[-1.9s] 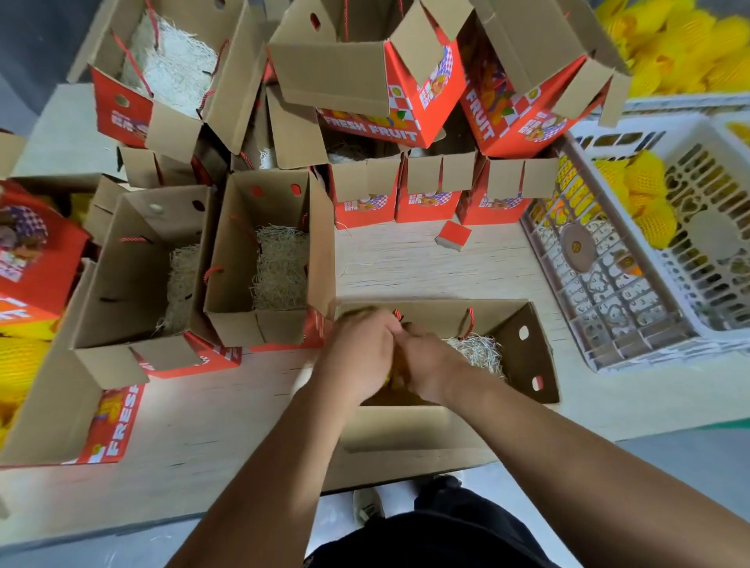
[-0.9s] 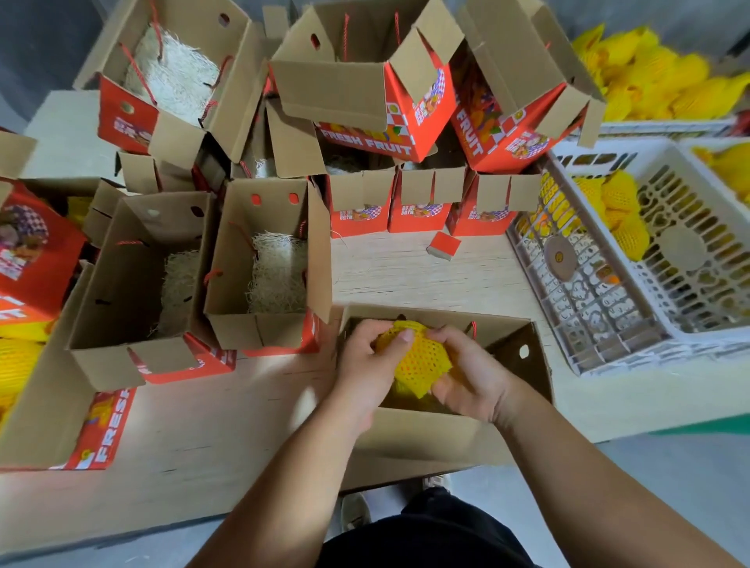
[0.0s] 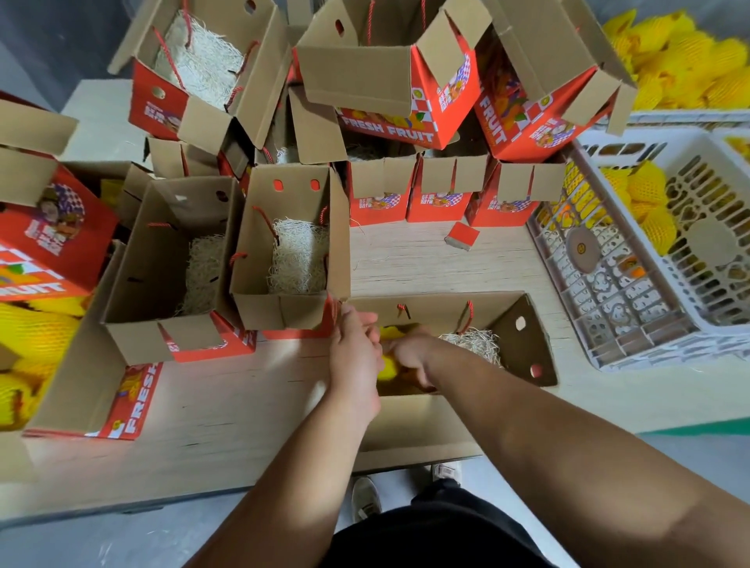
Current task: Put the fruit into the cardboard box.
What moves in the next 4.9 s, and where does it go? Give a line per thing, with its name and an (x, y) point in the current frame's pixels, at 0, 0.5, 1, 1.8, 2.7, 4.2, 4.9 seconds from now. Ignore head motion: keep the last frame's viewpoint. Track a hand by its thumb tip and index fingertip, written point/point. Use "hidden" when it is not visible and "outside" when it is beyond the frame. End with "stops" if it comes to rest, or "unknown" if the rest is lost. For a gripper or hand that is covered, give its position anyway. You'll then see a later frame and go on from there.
open cardboard fruit box: (448, 361) (429, 363) stops
fruit in yellow foam net: (389, 357) (421, 355) stops
fruit in yellow foam net: (657, 230) (657, 230) (657, 230) (654, 232) (676, 188) (723, 186) (439, 310)
fruit in yellow foam net: (647, 185) (647, 185) (647, 185) (647, 185) (647, 185) (729, 205) (494, 315)
left hand: (347, 306)/(374, 319) (392, 316)/(405, 315) (642, 246)/(649, 251) (674, 208)/(670, 210) (686, 191)/(665, 170) (747, 195)/(694, 170) (454, 299)/(423, 298)
right hand: (376, 349)/(396, 345) (406, 332)/(403, 327) (641, 254)/(639, 241) (639, 246)/(663, 229) (667, 204)/(642, 190) (721, 221)/(733, 194) (491, 316)/(494, 292)

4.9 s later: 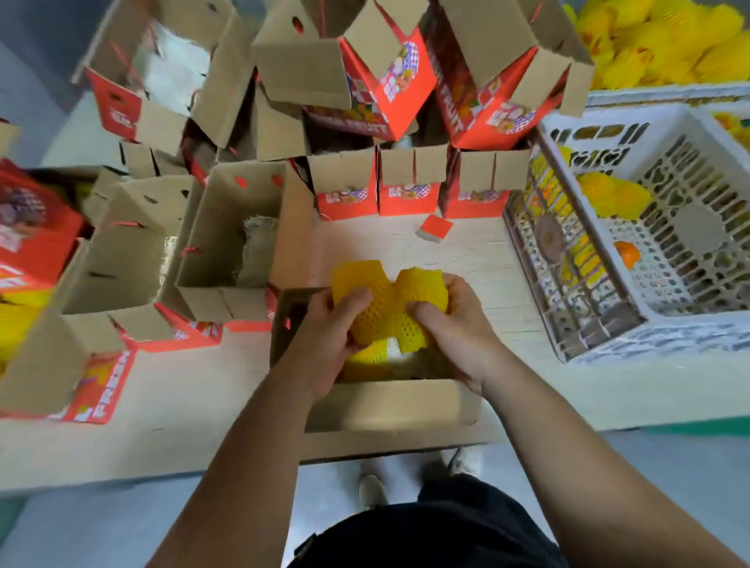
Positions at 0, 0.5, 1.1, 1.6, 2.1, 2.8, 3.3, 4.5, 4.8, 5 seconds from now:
open cardboard fruit box: (377, 365) (377, 365) (377, 365) (391, 367) (395, 351) (376, 356) stops
fruit in yellow foam net: (362, 300) (361, 338) (377, 371) (324, 373) hidden hidden hidden (319, 382) stops
fruit in yellow foam net: (420, 305) (402, 350) (414, 350) (414, 350) (414, 350) (414, 350) hidden hidden hidden hidden
fruit in yellow foam net: hidden hidden hidden hidden hidden hidden (634, 245) (600, 224) (603, 220) (595, 224)
left hand: (368, 289)/(356, 288) (368, 332)/(350, 321) (361, 368)/(359, 345) (295, 359)/(307, 353) (307, 343)/(322, 335) (386, 308)/(399, 319) (628, 211)/(633, 211) (609, 205)/(590, 217) (663, 205)/(604, 178) (641, 219)/(589, 203)
right hand: (410, 306)/(422, 281) (399, 330)/(410, 315) (365, 373)/(381, 351) (333, 391)/(321, 366) (322, 343)/(319, 335) (400, 325)/(399, 337) (699, 219)/(691, 212) (620, 201)/(600, 197) (616, 199)/(595, 198) (622, 180)/(584, 206)

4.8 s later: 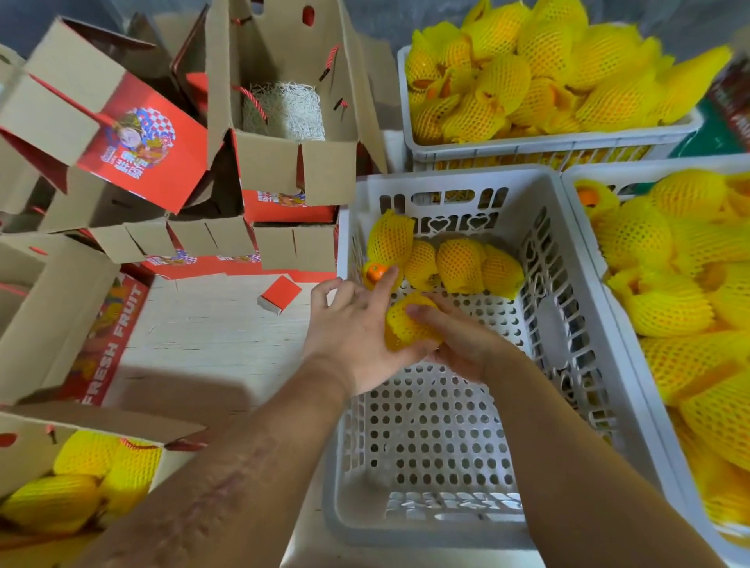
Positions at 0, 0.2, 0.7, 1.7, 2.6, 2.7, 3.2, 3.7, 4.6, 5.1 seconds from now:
fruit in yellow foam net: (411, 322) (407, 325) (406, 323) (156, 404) (130, 461) (131, 464) (141, 463) (146, 459) hidden hidden
fruit in yellow foam net: (461, 265) (461, 265) (453, 268) (197, 418) (116, 486) (122, 484) (137, 482) (143, 477) hidden hidden
fruit in yellow foam net: (502, 272) (502, 272) (502, 272) (502, 272) (502, 272) (502, 272) (502, 272) (502, 272) (502, 272) (476, 265)
left hand: (430, 334)/(394, 277) (420, 342)/(384, 304) (418, 339)/(385, 301) (119, 474)/(125, 376) (70, 499)/(103, 477) (73, 495)/(102, 475) (99, 508)/(120, 476) (109, 507)/(115, 481) (386, 331)/(392, 336) (371, 309)/(370, 320)
right hand: (405, 306)/(401, 295) (410, 283)/(387, 304) (438, 279)/(468, 253) (163, 449)/(224, 363) (90, 535)/(125, 492) (101, 529)/(130, 491) (131, 523)/(135, 486) (117, 527)/(132, 517) (426, 358)/(419, 344) (480, 295)/(498, 252)

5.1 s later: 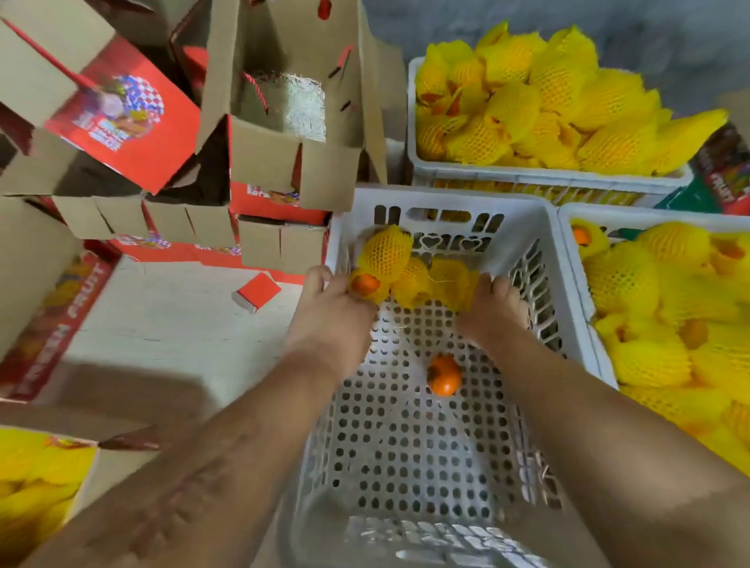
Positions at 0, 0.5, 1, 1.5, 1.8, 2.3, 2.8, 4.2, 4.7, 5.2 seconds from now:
fruit in yellow foam net: (463, 287) (437, 298) (391, 309) (389, 306) (389, 309) (41, 335) outside hidden hidden hidden
fruit in yellow foam net: (383, 258) (383, 258) (384, 251) (374, 248) (388, 253) (105, 350) outside hidden hidden hidden
fruit in yellow foam net: hidden hidden hidden hidden hidden hidden hidden hidden (386, 343) (394, 318)
left hand: (353, 323)/(351, 335) (409, 350)/(385, 276) (395, 341)/(375, 283) (397, 335)/(371, 257) (402, 350)/(372, 270) (47, 400)/(3, 302) outside (43, 437)/(84, 418) (366, 346)/(369, 347) (375, 349)/(370, 296)
right hand: (464, 319)/(487, 278) (425, 287)/(454, 275) (403, 246)/(410, 245) (390, 241)/(399, 246) (387, 255)/(397, 258) (53, 408)/(122, 308) outside (76, 436)/(49, 411) (398, 368)/(409, 343) (365, 331)/(408, 300)

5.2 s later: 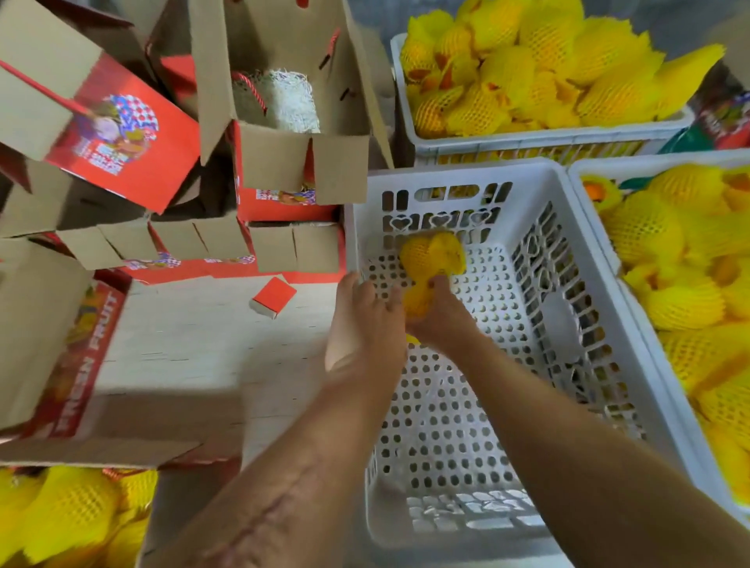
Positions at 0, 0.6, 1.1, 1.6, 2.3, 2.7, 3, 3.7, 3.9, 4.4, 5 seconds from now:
open cardboard fruit box: (94, 509) (94, 509) (94, 509) (94, 509) (94, 509) (94, 509) (94, 509) (94, 509) (105, 523) (121, 513) (121, 516)
fruit in yellow foam net: (417, 302) (420, 323) (422, 323) (421, 321) (358, 374) outside outside outside stops
fruit in yellow foam net: (417, 256) (417, 256) (416, 265) (412, 274) (435, 298) (95, 444) outside outside outside outside outside
left hand: (407, 335)/(393, 284) (440, 346)/(399, 297) (443, 345)/(398, 301) (440, 344)/(398, 304) (406, 389)/(368, 307) outside outside outside outside outside outside
right hand: (391, 319)/(427, 283) (424, 283)/(425, 274) (424, 290)/(435, 242) (394, 283)/(423, 260) (404, 289)/(427, 280) (91, 447)/(138, 392) outside/(63, 497) outside outside outside outside

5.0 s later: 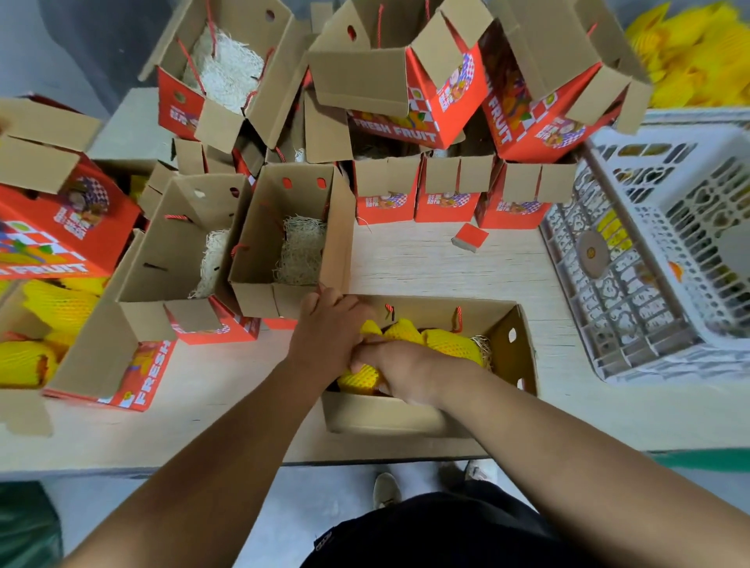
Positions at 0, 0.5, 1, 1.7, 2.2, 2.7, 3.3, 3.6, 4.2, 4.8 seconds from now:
open cardboard fruit box: (431, 365) (414, 351) stops
bare orange fruit: (675, 272) (675, 272) (675, 272) (671, 239) (655, 242) (660, 242) (656, 231) (668, 218) (681, 216) (673, 226)
empty yellow foam net: (614, 231) (614, 231) (614, 231) (614, 231) (608, 234) (627, 235) (626, 239) (632, 228) (639, 245) (637, 262)
left hand: (365, 331)/(367, 317) (452, 277)/(454, 270) (713, 245)/(714, 244) (697, 244)/(661, 224) (682, 246)/(655, 222) (679, 245)/(669, 226) (673, 236)/(653, 206) (693, 215)/(654, 198) (668, 216)/(658, 202) (647, 228)/(658, 222)
right hand: (381, 385)/(358, 366) (465, 304)/(460, 306) (711, 260)/(709, 257) (683, 217)/(664, 223) (654, 228)/(645, 238) (668, 231)/(668, 197) (658, 250)/(666, 241) (666, 233)/(683, 231) (696, 219)/(677, 205) (693, 205)/(655, 232)

